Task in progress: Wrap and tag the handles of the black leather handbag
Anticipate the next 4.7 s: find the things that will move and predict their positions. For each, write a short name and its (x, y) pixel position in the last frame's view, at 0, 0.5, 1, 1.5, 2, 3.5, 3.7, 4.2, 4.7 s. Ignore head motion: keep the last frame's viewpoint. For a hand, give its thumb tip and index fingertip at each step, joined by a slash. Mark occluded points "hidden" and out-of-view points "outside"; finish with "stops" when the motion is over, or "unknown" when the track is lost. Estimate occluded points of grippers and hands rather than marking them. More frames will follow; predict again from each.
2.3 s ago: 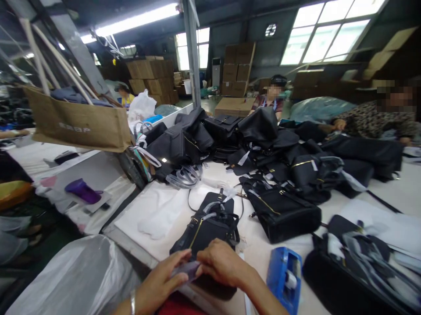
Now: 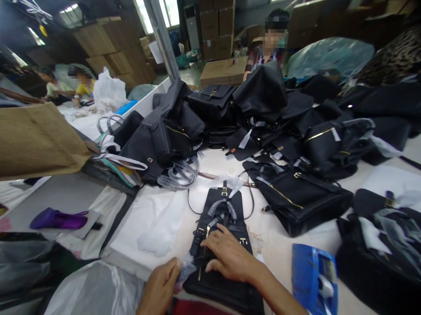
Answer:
black leather handbag with gold zipper: (222, 249) (222, 242) (223, 239) (226, 236) (225, 235) (227, 230) (227, 229) (226, 232) (219, 261)
plastic-wrapped bag straps: (186, 267) (190, 254) (193, 244) (201, 241) (202, 240) (209, 221) (211, 217) (214, 218) (211, 254)
left hand: (182, 263)/(177, 281) (189, 246)/(186, 266) (191, 240)/(190, 257) (199, 238)/(199, 254) (200, 238)/(199, 253) (208, 215)/(207, 222) (208, 213)/(207, 220) (211, 216)/(212, 221) (207, 252)/(209, 256)
right hand: (206, 267)/(203, 250) (207, 243)/(203, 234) (224, 228)/(225, 230) (211, 233)/(209, 236) (215, 234)/(217, 243) (213, 216)/(212, 218) (219, 209)/(216, 209) (223, 206)/(221, 202) (229, 250)/(220, 246)

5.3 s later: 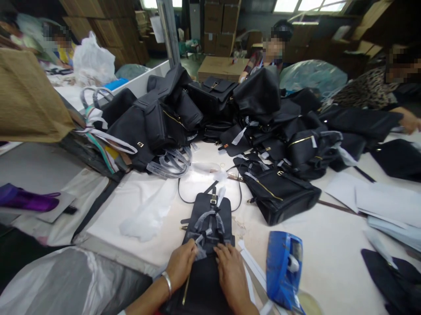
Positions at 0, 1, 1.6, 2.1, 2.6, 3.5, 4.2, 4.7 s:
black leather handbag with gold zipper: (207, 261) (207, 257) (209, 256) (209, 257) (210, 258) (211, 256) (213, 252) (213, 252)
plastic-wrapped bag straps: (199, 249) (188, 253) (177, 263) (180, 264) (185, 259) (198, 235) (204, 229) (206, 227)
left hand: (196, 248)/(197, 254) (189, 244)/(186, 245) (191, 247)/(185, 245) (185, 229)/(187, 232) (196, 240)/(193, 241) (196, 232)/(194, 236) (203, 227)/(201, 232) (203, 224)/(203, 228)
right hand: (224, 260)/(214, 250) (194, 242)/(195, 246) (198, 242)/(197, 246) (198, 243)/(198, 246) (198, 243)/(198, 246) (209, 231)/(208, 233) (211, 230)/(208, 232) (216, 224)/(213, 226)

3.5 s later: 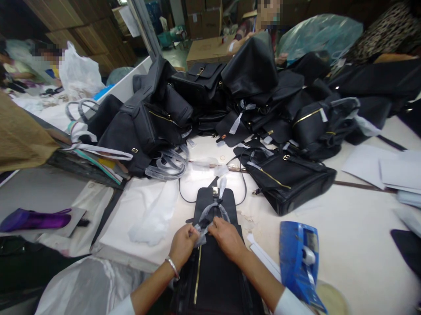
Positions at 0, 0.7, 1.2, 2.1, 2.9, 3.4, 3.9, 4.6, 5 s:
black leather handbag with gold zipper: (216, 258) (218, 254) (218, 253) (217, 251) (217, 249) (215, 251) stops
plastic-wrapped bag straps: (201, 237) (207, 231) (209, 228) (210, 224) (213, 221) (215, 224) (210, 234) (209, 238) (203, 240)
left hand: (198, 234)/(196, 239) (205, 228)/(204, 233) (205, 225)/(206, 229) (208, 222)/(209, 226) (213, 219)/(214, 222) (215, 219)/(216, 222) (207, 225)/(209, 229) (203, 229)/(205, 228) (206, 227)/(202, 222)
right hand: (211, 231)/(212, 233) (214, 230)/(211, 233) (219, 223)/(216, 225) (217, 226)/(214, 224) (225, 222)/(220, 221) (222, 222)/(221, 223) (224, 223)/(224, 225) (227, 214)/(224, 217) (210, 222)/(211, 222)

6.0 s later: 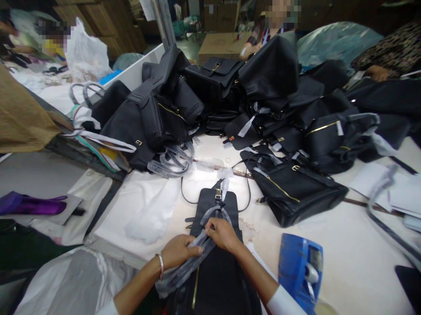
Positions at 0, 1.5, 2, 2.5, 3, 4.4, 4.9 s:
plastic-wrapped bag straps: (194, 254) (191, 242) (190, 248) (188, 253) (185, 254) (201, 235) (205, 233)
left hand: (203, 250)/(196, 257) (170, 247)/(178, 246) (180, 262)/(178, 274) (184, 271)/(182, 281) (156, 289)/(162, 274) (194, 238)/(196, 232) (192, 239)/(193, 237)
right hand: (209, 231)/(208, 232) (214, 226)/(210, 225) (207, 234)/(209, 234) (206, 236)/(208, 235) (207, 232)/(208, 232) (212, 223)/(213, 223) (230, 225)/(229, 228)

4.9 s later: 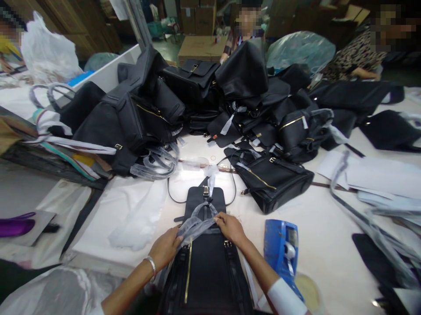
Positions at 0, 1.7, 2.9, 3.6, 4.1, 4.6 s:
black leather handbag with gold zipper: (205, 257) (205, 253) (208, 244) (207, 238) (203, 196) (203, 196)
plastic-wrapped bag straps: (193, 229) (190, 238) (207, 194) (215, 193) (221, 182) (221, 182)
black leather handbag with gold zipper: (274, 181) (274, 181) (274, 181) (274, 181) (274, 181) (281, 164)
left hand: (181, 237)/(182, 235) (188, 270)/(186, 264) (206, 204)/(205, 205) (201, 218)/(199, 215) (268, 215)/(254, 192) (276, 166)/(268, 162)
right hand: (217, 219)/(216, 222) (208, 230)/(198, 219) (204, 209)/(204, 210) (229, 207)/(235, 196) (295, 204)/(295, 201) (314, 206)/(310, 207)

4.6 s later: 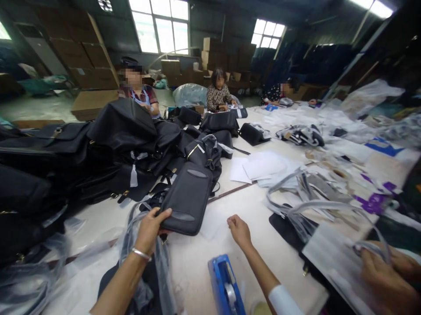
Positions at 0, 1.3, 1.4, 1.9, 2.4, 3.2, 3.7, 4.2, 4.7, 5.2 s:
black leather handbag with gold zipper: (122, 293) (122, 293) (122, 293) (122, 293) outside outside outside outside outside outside
black leather handbag with gold zipper: (186, 199) (193, 208) (195, 212) (200, 209) stops
small white wrapping sheet: (214, 225) (232, 211) (234, 214) outside outside outside outside outside outside outside
left hand: (172, 212)/(167, 209) (192, 223)/(188, 222) (198, 229)/(192, 226) (155, 314)/(172, 294) outside outside outside unknown
right hand: (230, 221)/(228, 223) (241, 214)/(238, 213) (244, 216)/(242, 215) (175, 276)/(172, 275) outside outside outside outside outside unknown

